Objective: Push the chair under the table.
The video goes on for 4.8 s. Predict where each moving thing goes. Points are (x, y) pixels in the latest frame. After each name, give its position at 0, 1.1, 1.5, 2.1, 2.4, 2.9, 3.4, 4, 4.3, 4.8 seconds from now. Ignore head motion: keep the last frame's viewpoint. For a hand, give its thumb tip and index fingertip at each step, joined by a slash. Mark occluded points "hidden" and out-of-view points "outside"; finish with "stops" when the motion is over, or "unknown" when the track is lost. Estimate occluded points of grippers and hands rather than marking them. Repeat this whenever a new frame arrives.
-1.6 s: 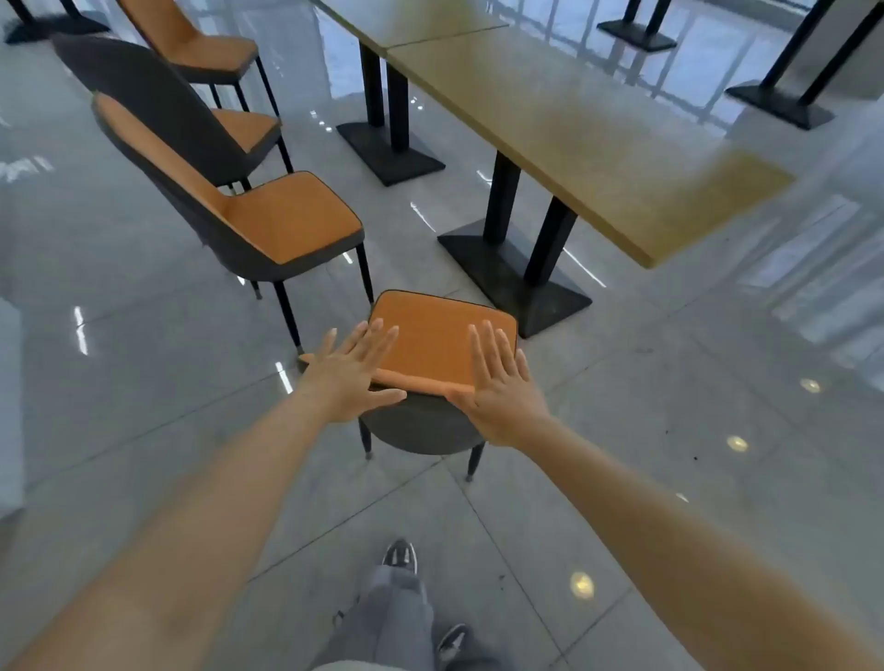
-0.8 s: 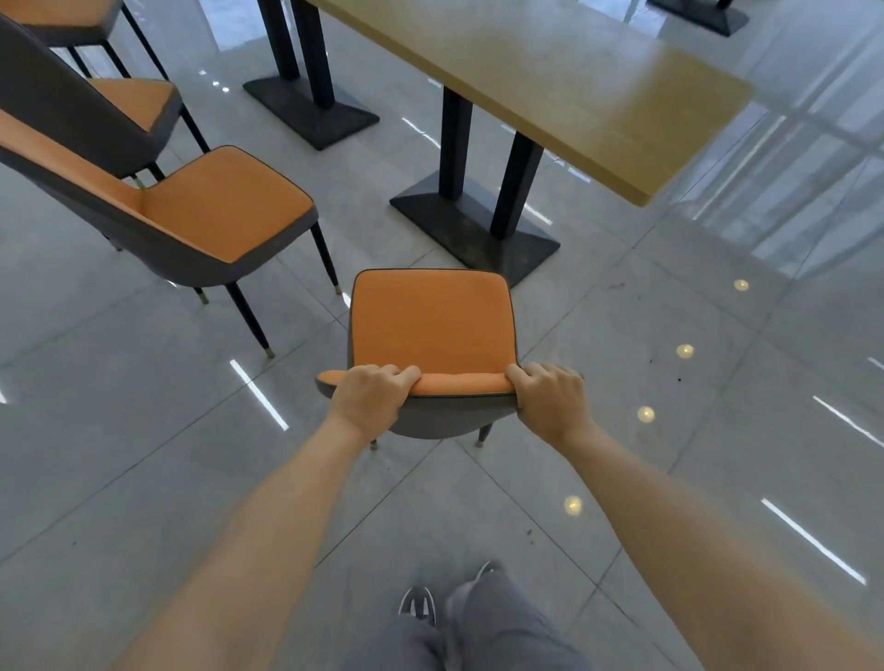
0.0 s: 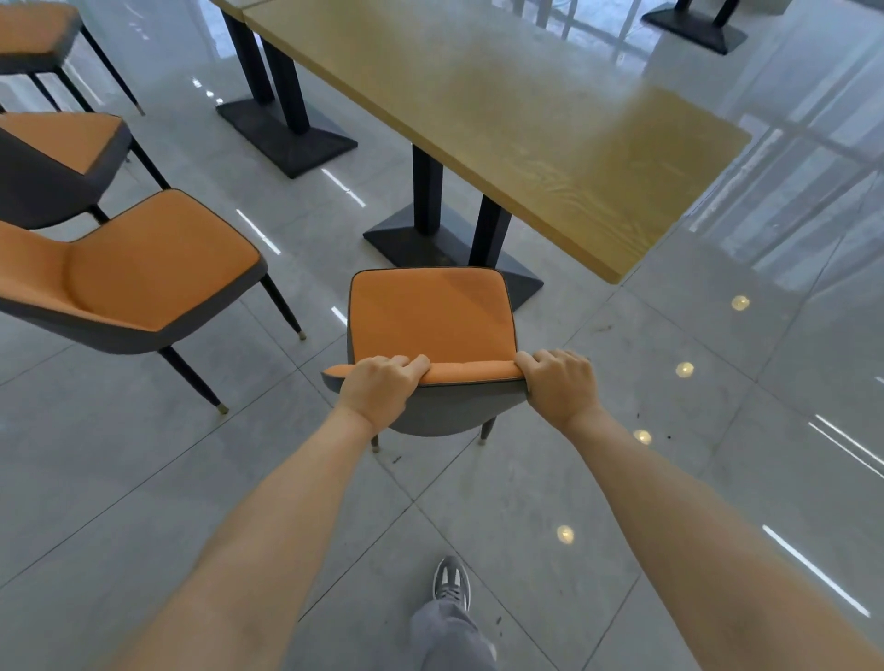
orange and grey chair: (431, 354) (412, 340) stops
orange and grey chair: (124, 279) (124, 279) (124, 279) (124, 279) (124, 279) (124, 279) (118, 266) (160, 239) (214, 214) (275, 190)
left hand: (384, 393)/(403, 384) (211, 297)/(185, 237) outside outside outside outside outside outside (1, 122)/(5, 116) (116, 94)/(120, 86)
right hand: (543, 399)/(536, 392) (262, 262)/(288, 203) outside outside outside outside outside outside (43, 172)/(30, 152) (166, 129)/(157, 116)

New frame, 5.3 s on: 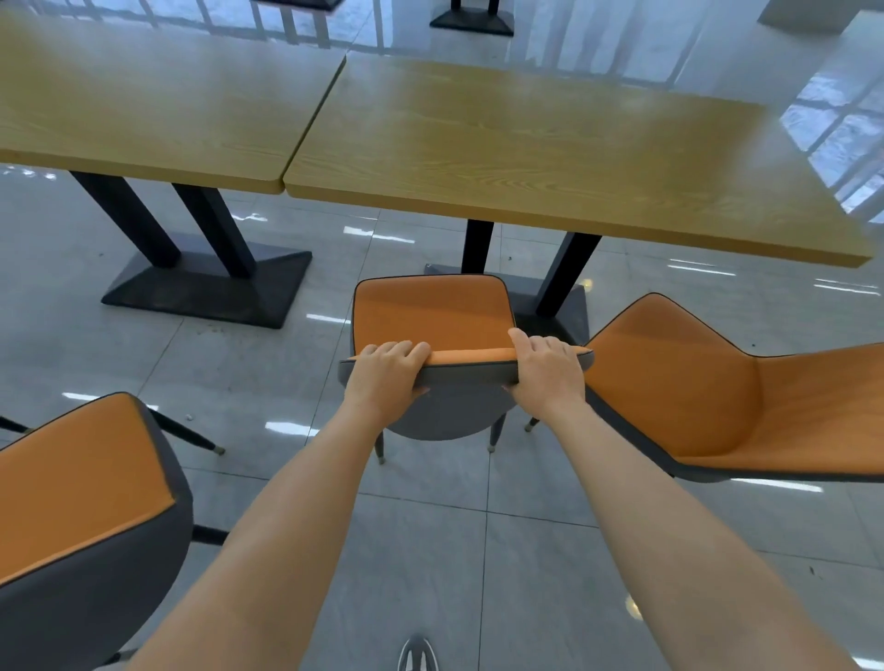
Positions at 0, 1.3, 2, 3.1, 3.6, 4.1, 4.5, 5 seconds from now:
orange and grey chair: (437, 354) (458, 343) stops
orange and grey chair: (86, 519) (86, 519) (70, 543) (159, 356) (163, 330) (144, 337) stops
left hand: (427, 374)/(424, 349) outside outside outside (12, 330)/(34, 289) outside outside outside
right hand: (505, 373)/(513, 331) outside outside (71, 322)/(81, 327) (99, 298)/(99, 283) outside/(20, 264) outside outside

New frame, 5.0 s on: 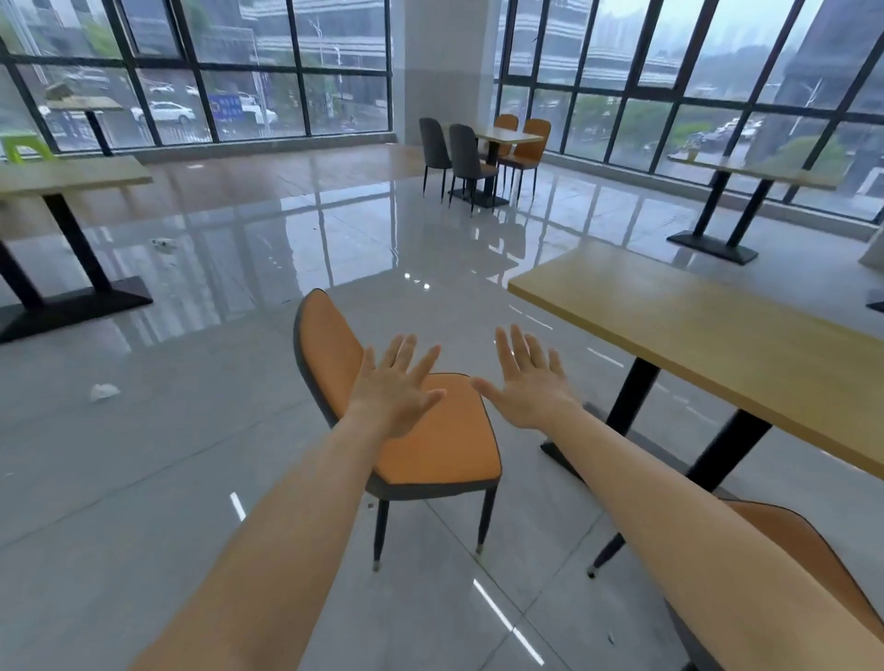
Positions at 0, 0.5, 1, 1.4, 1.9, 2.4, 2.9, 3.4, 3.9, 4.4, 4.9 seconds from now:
orange and grey chair: (412, 436) (412, 436) (412, 436) (412, 436) (415, 435) (425, 437) (478, 427) (517, 426) (520, 430) (524, 441) (524, 441)
left hand: (443, 384)/(435, 337) (392, 272)/(397, 242) (387, 266)/(408, 247) (331, 301)/(358, 288) (311, 333)/(335, 332) (331, 322)/(343, 328) (400, 301)/(406, 307) (447, 296)/(452, 301) (441, 301)/(449, 298) (463, 283)/(486, 278) (557, 302)/(594, 281)
right hand: (471, 376)/(498, 326) (406, 279)/(436, 251) (392, 266)/(428, 252) (329, 299)/(364, 293) (299, 347)/(338, 347) (321, 349)/(335, 348) (384, 333)/(398, 331) (439, 321)/(455, 319) (436, 314)/(456, 316) (457, 288)/(487, 292) (544, 321)/(595, 313)

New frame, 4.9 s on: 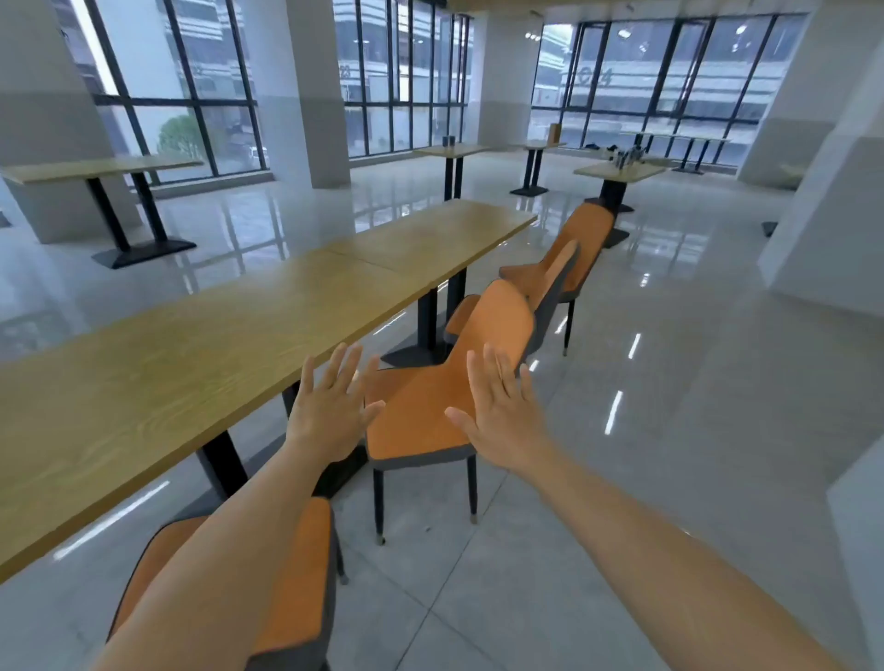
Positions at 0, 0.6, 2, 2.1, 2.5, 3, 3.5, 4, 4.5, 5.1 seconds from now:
left hand: (382, 395)/(374, 347) (607, 264)/(605, 231) (678, 180)/(678, 161) (675, 175)/(674, 158) (651, 174)/(649, 160) (617, 179)/(612, 166) (601, 196)/(592, 188) (607, 221)/(595, 217) (605, 221)/(597, 220) (602, 229)/(597, 226)
right hand: (447, 402)/(473, 345) (649, 272)/(670, 237) (694, 181)/(704, 163) (691, 176)/(702, 159) (668, 172)/(672, 157) (629, 176)/(625, 164) (606, 194)/(593, 186) (598, 210)/(586, 205) (590, 210)/(588, 212) (607, 221)/(608, 220)

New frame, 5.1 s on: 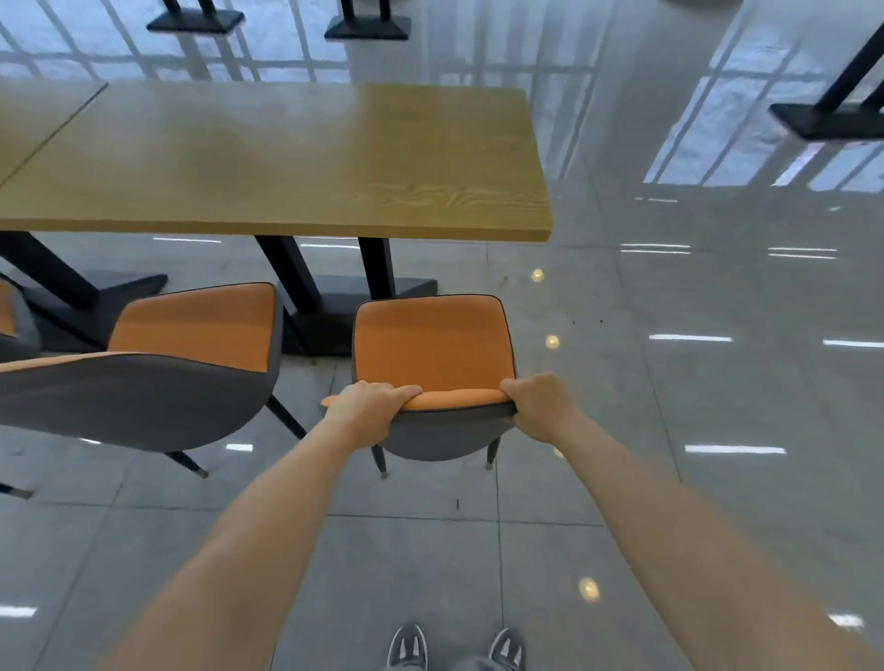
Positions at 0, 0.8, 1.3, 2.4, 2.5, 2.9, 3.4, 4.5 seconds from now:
orange and grey chair: (432, 376) (419, 360) (411, 356) stops
orange and grey chair: (173, 371) (173, 371) (173, 371) (173, 371) (173, 371) (173, 371) (173, 371) (149, 358)
left hand: (389, 409)/(424, 386) (361, 379)/(382, 365) (334, 369)/(366, 356) (139, 311)/(96, 250) (75, 310)/(22, 243) outside outside outside
right hand: (511, 407)/(512, 405) (475, 376)/(479, 369) (442, 374)/(451, 361) (252, 279)/(270, 204) (187, 277)/(201, 196) outside (17, 396)/(25, 323) (46, 383)/(55, 372)

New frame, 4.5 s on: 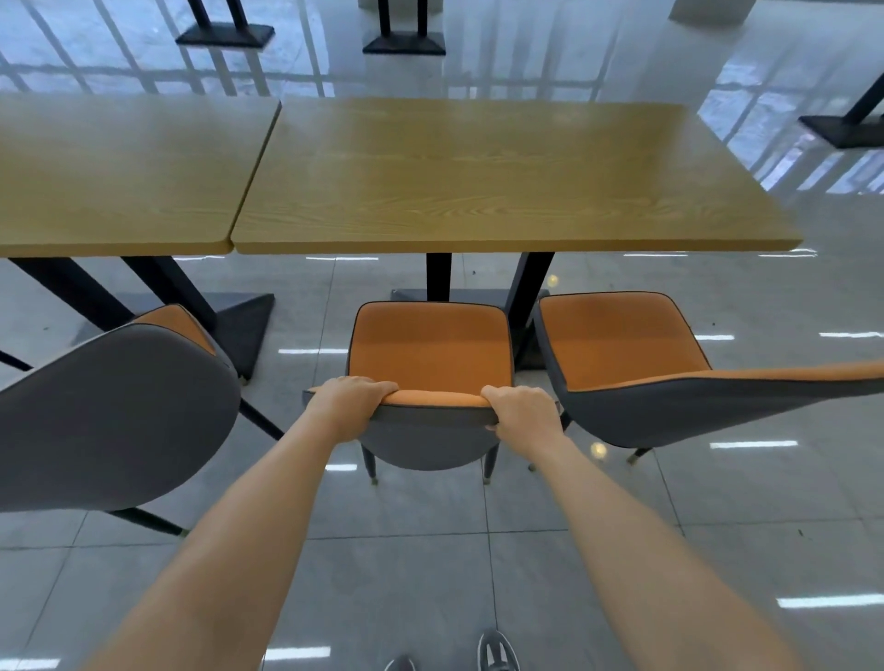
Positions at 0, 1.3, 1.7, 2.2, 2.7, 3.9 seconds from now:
orange and grey chair: (124, 412) (124, 412) (124, 412) (94, 406) stops
left hand: (368, 407)/(396, 396) (131, 396)/(81, 335) outside outside outside outside
right hand: (484, 415)/(489, 403) (285, 320)/(298, 248) outside (65, 404)/(31, 337) (79, 386)/(84, 368) outside

